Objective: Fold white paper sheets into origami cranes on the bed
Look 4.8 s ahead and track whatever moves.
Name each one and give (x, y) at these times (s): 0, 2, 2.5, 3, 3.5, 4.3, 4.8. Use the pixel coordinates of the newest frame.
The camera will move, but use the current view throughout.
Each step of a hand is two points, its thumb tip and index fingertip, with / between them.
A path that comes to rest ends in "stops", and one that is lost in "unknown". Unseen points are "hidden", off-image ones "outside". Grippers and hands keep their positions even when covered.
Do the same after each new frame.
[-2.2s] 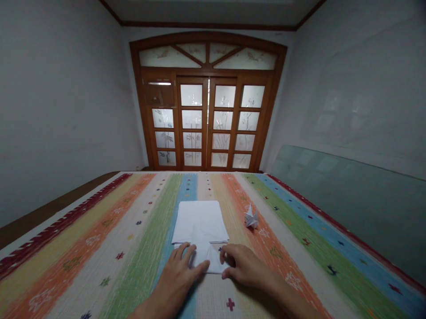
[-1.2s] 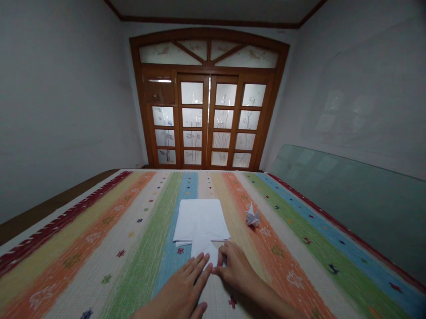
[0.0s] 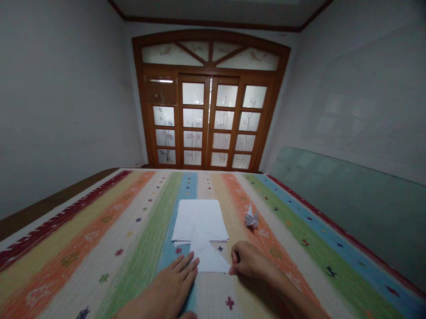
left hand: (189, 318)/(203, 270) (184, 274)/(193, 278) (186, 268)/(191, 272) (192, 263)/(194, 269) (204, 268)/(200, 272) stops
right hand: (234, 274)/(236, 267) (232, 273)/(235, 276) (229, 252)/(219, 252) (215, 252)/(212, 253) (205, 277)/(202, 270) (205, 271)/(205, 268) (211, 262)/(209, 248)

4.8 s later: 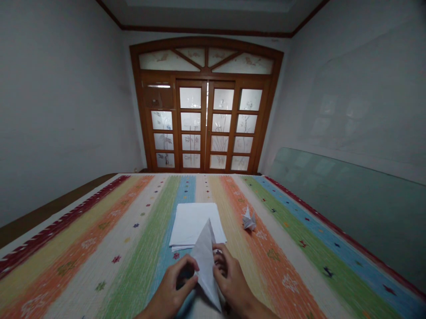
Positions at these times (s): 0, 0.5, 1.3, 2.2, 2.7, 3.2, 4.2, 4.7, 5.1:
creased white origami sheet: (206, 263) (208, 255) (203, 258) (203, 263) (198, 268) (196, 277) (200, 266) (201, 260) (207, 269)
left hand: (201, 275)/(199, 276) (193, 256)/(191, 256) unknown
right hand: (207, 266)/(206, 253) (211, 254)/(211, 255) (207, 261)/(210, 250) (206, 279)/(209, 242) (208, 278)/(203, 255) (199, 296)/(197, 255) (221, 248)/(222, 242) (222, 243)/(220, 230) (215, 254)/(213, 235)

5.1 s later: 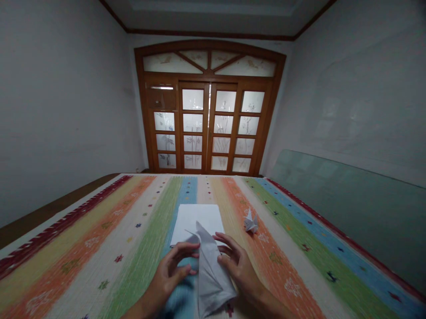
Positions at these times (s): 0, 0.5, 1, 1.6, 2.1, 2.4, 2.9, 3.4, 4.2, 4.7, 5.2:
creased white origami sheet: (210, 270) (210, 273) (208, 270) (207, 278) (205, 272) (204, 268) (199, 279) (200, 289) (186, 285) (190, 284) (191, 284)
left hand: (192, 265)/(197, 249) (201, 280)/(208, 262) (188, 259)/(193, 245) (189, 261)/(183, 268) (189, 251)/(190, 250) (188, 247)/(183, 240) (187, 245)/(179, 239) (201, 272)/(195, 246) (184, 258)/(188, 261) (184, 267)/(189, 271) (185, 266)/(196, 259)
right hand: (218, 255)/(215, 236) (215, 267)/(213, 239) (213, 268)/(211, 244) (220, 266)/(213, 257) (215, 260)/(215, 244) (220, 262)/(217, 247) (210, 293)/(206, 278) (209, 268)/(209, 261) (222, 269)/(211, 266) (218, 285)/(208, 285) (216, 275)/(207, 258)

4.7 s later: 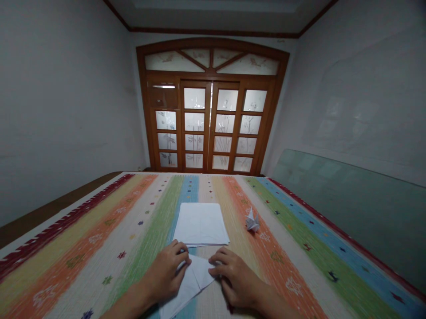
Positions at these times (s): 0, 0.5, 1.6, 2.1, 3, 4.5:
creased white origami sheet: (192, 281) (193, 281) (206, 253) (206, 260) (207, 261) (209, 265)
left hand: (186, 264)/(191, 268) (187, 263)/(198, 257) (186, 260)/(196, 259) (188, 261)/(197, 264) (191, 271)/(197, 264) (192, 271)/(202, 266)
right hand: (219, 282)/(209, 282) (217, 273)/(209, 256) (218, 283)/(207, 276) (207, 286)/(200, 287) outside (228, 252)/(223, 246)

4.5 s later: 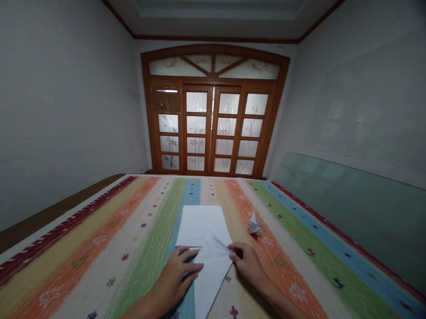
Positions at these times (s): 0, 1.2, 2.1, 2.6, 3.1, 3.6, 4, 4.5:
creased white origami sheet: (212, 269) (208, 283) (207, 284) (205, 283) (209, 266) (210, 270) (207, 265) (207, 264)
left hand: (195, 274)/(205, 269) (194, 275)/(208, 270) (196, 277)/(208, 270) (191, 272)/(205, 261) (192, 273)/(194, 244) (199, 290)/(203, 248) (189, 265)/(201, 250) (194, 259)/(200, 252)
right hand: (231, 256)/(226, 250) (228, 282)/(216, 284) (220, 285)/(215, 284) (218, 276)/(213, 277) (224, 260)/(214, 252) (217, 252)/(212, 251) stops

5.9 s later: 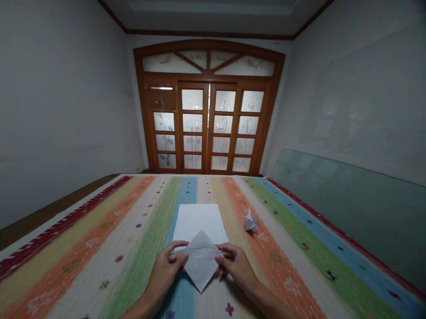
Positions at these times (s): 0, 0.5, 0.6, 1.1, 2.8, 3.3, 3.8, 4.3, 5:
creased white origami sheet: (201, 261) (193, 276) (195, 277) (196, 289) (203, 281) (203, 280) (204, 281) stops
left hand: (193, 253)/(190, 246) (191, 253)/(192, 248) (192, 255)/(193, 247) (192, 265)/(197, 248) (186, 265)/(191, 267) (186, 264)/(188, 270) (188, 281)/(202, 276) outside/(214, 272) outside/(210, 266)
right hand: (211, 256)/(210, 251) (206, 270)/(206, 249) (206, 266)/(206, 249) (206, 270)/(203, 260) (216, 281)/(206, 283) (219, 279)/(211, 283) (220, 288)/(215, 289) (219, 291)/(212, 285) (214, 287)/(199, 272)

